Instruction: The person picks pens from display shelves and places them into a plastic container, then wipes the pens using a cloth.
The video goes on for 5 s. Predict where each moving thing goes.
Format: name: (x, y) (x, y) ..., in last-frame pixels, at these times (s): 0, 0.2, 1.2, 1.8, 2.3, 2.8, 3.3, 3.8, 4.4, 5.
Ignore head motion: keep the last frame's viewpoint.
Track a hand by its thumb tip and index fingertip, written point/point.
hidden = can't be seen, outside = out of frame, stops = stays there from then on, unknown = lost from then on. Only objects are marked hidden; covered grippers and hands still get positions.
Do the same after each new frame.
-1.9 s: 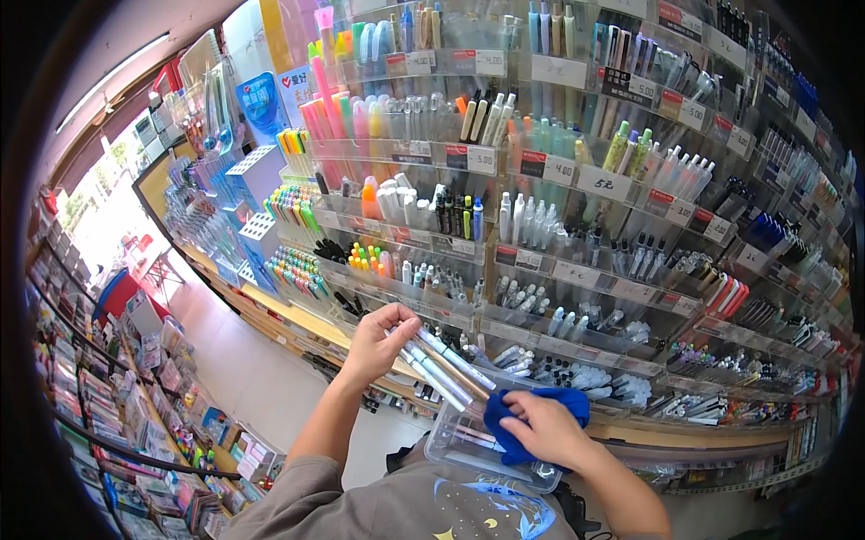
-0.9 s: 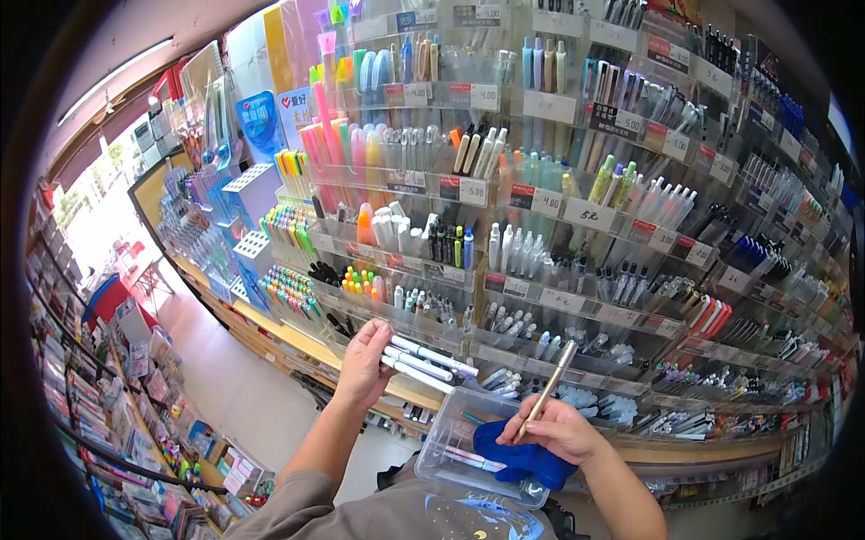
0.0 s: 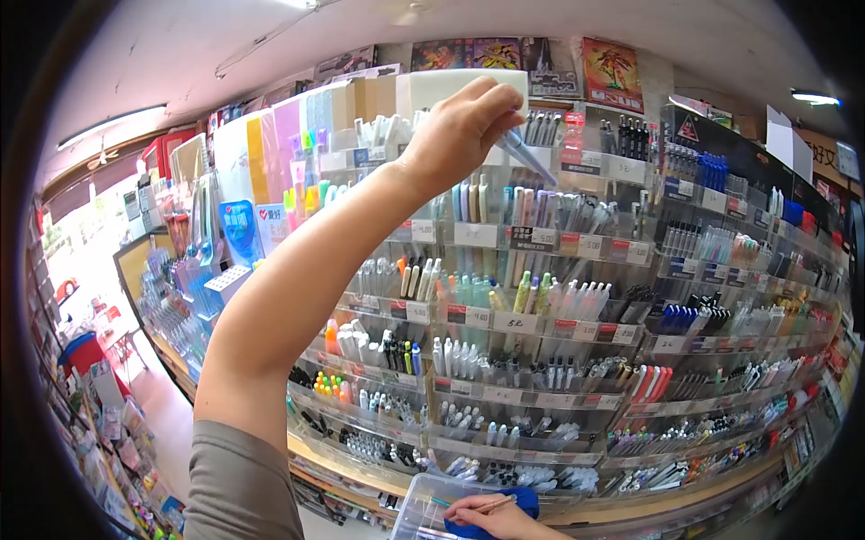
bunch of white pens: (524, 154) (530, 168) (533, 168) (534, 207) (532, 216) (528, 205) (526, 207) stops
gold pen: (489, 506) (484, 508) (474, 506) (474, 507) (470, 505) (468, 498) (603, 299) (573, 174) (551, 211) (551, 211)
left hand: (518, 117)/(513, 108) (533, 125)/(526, 116) (548, 147)/(534, 148) (549, 188)/(536, 189) (550, 202)/(543, 193) (532, 176)/(531, 173) (526, 183)/(536, 179) (515, 200)/(531, 190) (516, 200)/(528, 191) (498, 211)/(517, 192)
right hand: (456, 511)/(448, 511) (454, 515)/(446, 515) (449, 512)/(442, 513) (449, 512)/(444, 513) (449, 512)/(449, 513) (455, 510)/(453, 514) (613, 281)/(607, 287) (556, 164)/(570, 158) (545, 193)/(551, 209) (561, 189)/(554, 186)

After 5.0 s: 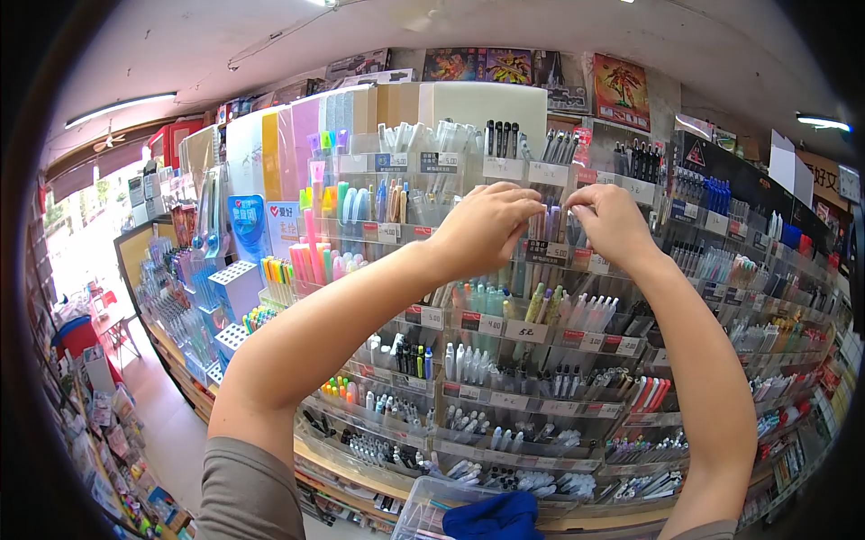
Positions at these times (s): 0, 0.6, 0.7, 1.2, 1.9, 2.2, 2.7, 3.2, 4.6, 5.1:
blue cloth: (493, 518) (488, 518) (491, 519) (575, 487) (533, 513) (515, 523) (480, 491) (467, 496) (479, 501) (476, 499)
teal pen: hidden hidden hidden hidden (468, 508) (435, 485) (441, 483) (435, 497) (450, 508) (452, 503)
pale pink pen: hidden (449, 525) (449, 525) (473, 535) (465, 508) (424, 474) (435, 480) (443, 487) stops
white pen with lavender cap: hidden (451, 530) (451, 530) outside (465, 504) (417, 476) (427, 483) (433, 492) stops
left hand: (521, 225)/(539, 208) (449, 505)/(453, 499) (440, 521)/(441, 512) (456, 531)/(465, 515) (456, 522)/(465, 513) (426, 496)/(432, 495) (435, 485)/(450, 487) (446, 499)/(447, 495) (449, 503)/(457, 507) (450, 505)/(454, 507)
right hand: (578, 207)/(572, 204) (489, 526)/(494, 518) (487, 528)/(493, 523) (610, 435)/(606, 434) (553, 479)/(543, 472) (522, 498)/(510, 488) (486, 460)/(482, 451) (455, 481)/(459, 462) (473, 472)/(466, 466) (473, 472)/(469, 462)

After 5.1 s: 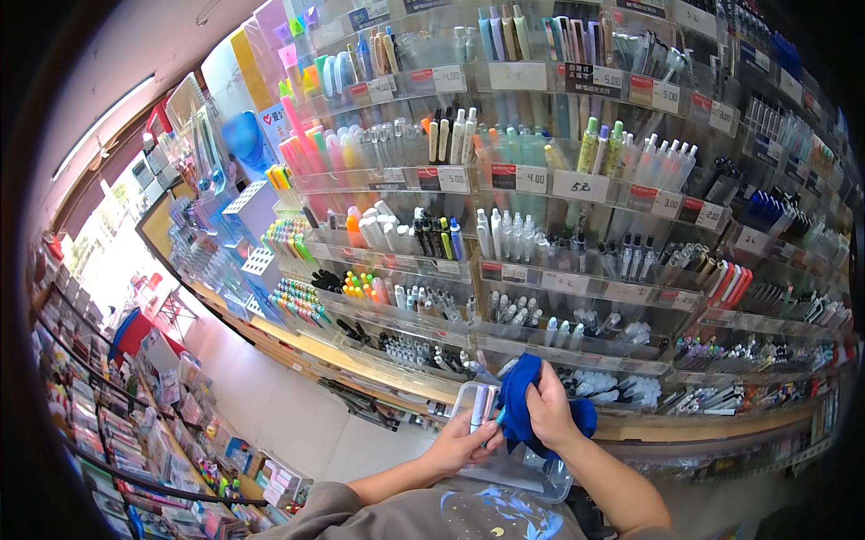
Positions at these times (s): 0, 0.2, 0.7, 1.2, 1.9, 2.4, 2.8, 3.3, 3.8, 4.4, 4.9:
blue cloth: (530, 404) (539, 401) (529, 405) (530, 404) (536, 415) (535, 426) (520, 415) (533, 414) stops
teal pen: (499, 420) (513, 422) (506, 412) (502, 418) (523, 386) (468, 387) (473, 412) (491, 447) (481, 444) (482, 450) (482, 451)
pale pink pen: (488, 409) (497, 417) (491, 411) (491, 410) (488, 397) (442, 370) (447, 379) (507, 403) (499, 402) stops
white pen with lavender cap: (477, 414) (486, 421) (480, 418) (482, 414) (479, 402) (432, 377) (436, 386) (488, 407) (466, 404) stops
left hand: (496, 424)/(501, 424) (504, 434)/(516, 432) (497, 427)/(509, 425) (500, 426)/(503, 421) (493, 412)/(499, 409) (453, 375)/(466, 372) (453, 381)/(472, 376) (503, 416)/(508, 417) (485, 412)/(491, 424) (482, 412)/(489, 430) (483, 415)/(489, 432)
right hand: (523, 379)/(518, 366) (550, 366)/(544, 361) (522, 379)/(513, 377) (510, 389)/(508, 382) (523, 379)/(510, 379) (483, 419)/(485, 423) (512, 386)/(503, 376) (535, 373)/(535, 372) (534, 372)/(531, 373) (527, 375)/(525, 364) (525, 375)/(522, 370)

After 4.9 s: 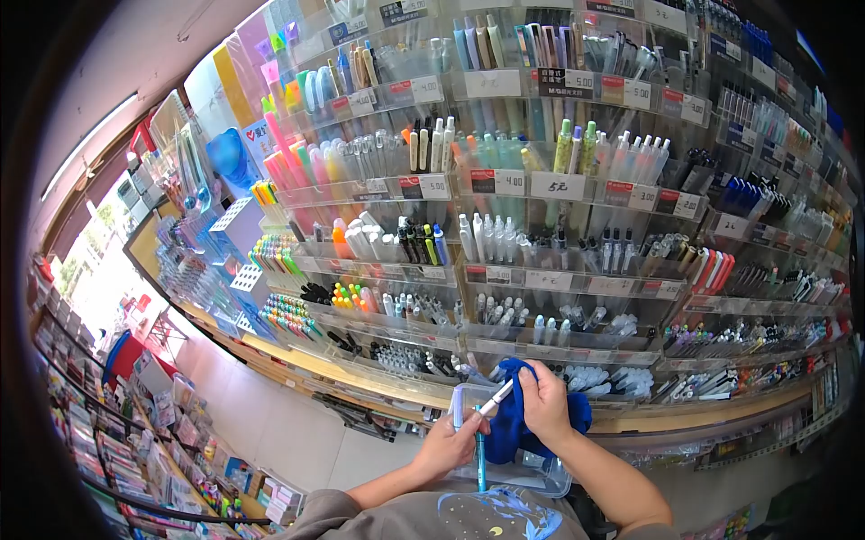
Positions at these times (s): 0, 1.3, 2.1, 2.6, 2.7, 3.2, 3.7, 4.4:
blue cloth: (522, 413) (513, 416) (515, 407) (533, 403) (538, 398) (532, 403) (533, 403) (525, 403)
teal pen: (480, 451) (462, 415) (467, 428) (485, 439) (496, 416) (476, 406) (481, 420) (482, 422)
pale pink pen: (492, 402) (503, 383) (470, 421) (486, 439) (491, 429) (483, 412) (470, 429) (466, 440)
white pen with lavender cap: (457, 412) (439, 403) (444, 391) (506, 407) (520, 409) (514, 403) (510, 399) (497, 412)
left hand: (478, 416)/(485, 432) (458, 393)/(472, 397) (462, 388)/(471, 402) (504, 427)/(499, 425) (505, 429)/(501, 431) (497, 419)/(490, 395) (493, 423)/(489, 426) (490, 430)/(493, 442)
right hand: (516, 373)/(513, 369) (499, 390)/(487, 388) (512, 377)/(496, 372) (537, 361)/(533, 357) (564, 354)/(555, 352) (537, 365)/(537, 361) (543, 362)/(534, 361) (513, 373)/(515, 368)

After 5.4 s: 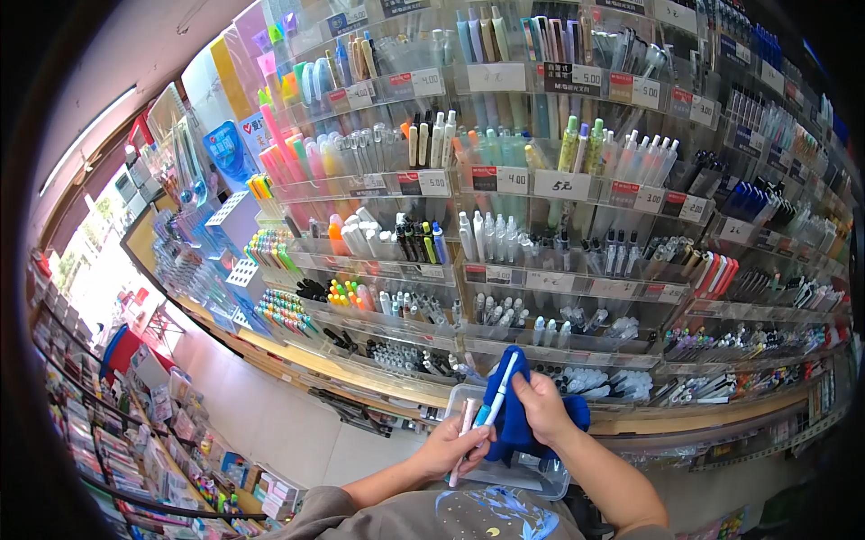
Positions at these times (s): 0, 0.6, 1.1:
blue cloth: (520, 410) (522, 414) (532, 428)
teal pen: (480, 421) (477, 413) (443, 375)
pale pink pen: (462, 440) (463, 429) (433, 382)
white pen with lavender cap: (501, 390) (508, 384) (455, 394)
left hand: (487, 430)/(492, 439) (483, 416)/(487, 422) (460, 378)/(456, 381)
right hand: (514, 374)/(500, 382) (506, 380)/(496, 385) (469, 430)/(475, 426)

